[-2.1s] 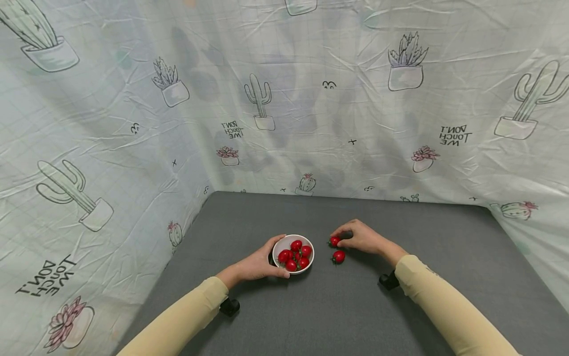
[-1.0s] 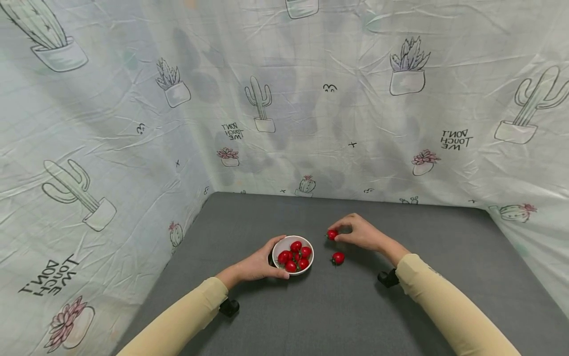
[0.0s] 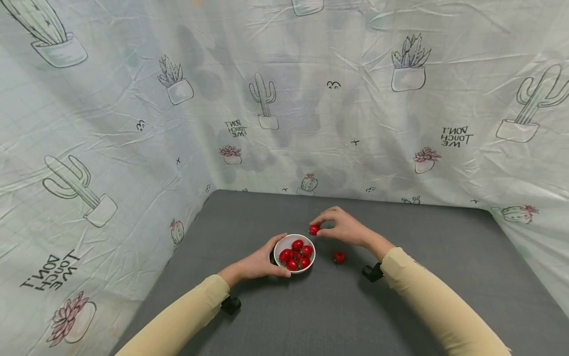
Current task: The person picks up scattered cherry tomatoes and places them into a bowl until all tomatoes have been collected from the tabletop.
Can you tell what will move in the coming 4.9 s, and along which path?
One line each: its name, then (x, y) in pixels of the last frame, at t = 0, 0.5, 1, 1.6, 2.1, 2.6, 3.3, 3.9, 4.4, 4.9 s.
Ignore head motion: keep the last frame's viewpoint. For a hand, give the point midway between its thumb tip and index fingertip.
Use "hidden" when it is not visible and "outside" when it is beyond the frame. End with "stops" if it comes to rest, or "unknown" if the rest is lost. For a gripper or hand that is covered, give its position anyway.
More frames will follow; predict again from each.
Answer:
red cherry tomato: (315, 229) (303, 231) (296, 233) (291, 239) stops
right hand: (311, 231) (300, 232) (293, 236) (288, 241) (290, 240) (294, 237) (308, 233) (317, 232) (327, 236) (335, 245)

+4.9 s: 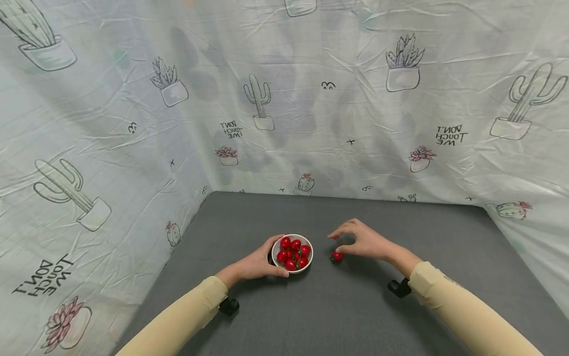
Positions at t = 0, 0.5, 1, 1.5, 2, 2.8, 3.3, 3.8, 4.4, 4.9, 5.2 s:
red cherry tomato: (337, 256) (337, 256) (337, 256) (337, 256) (337, 256) (337, 256) (336, 247) (333, 238) (317, 234) (304, 234) (300, 234)
right hand: (331, 245) (335, 252) (335, 256) (335, 257) (334, 257) (333, 259) (333, 249) (329, 240) (313, 236) (301, 237) (297, 237)

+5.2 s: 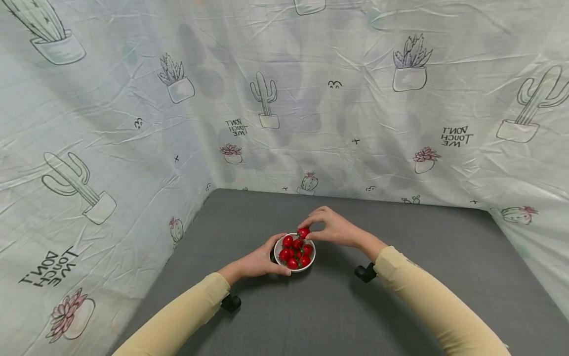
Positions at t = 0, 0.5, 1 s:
red cherry tomato: (303, 232) (297, 235) (294, 240)
right hand: (300, 236) (293, 237) (291, 243)

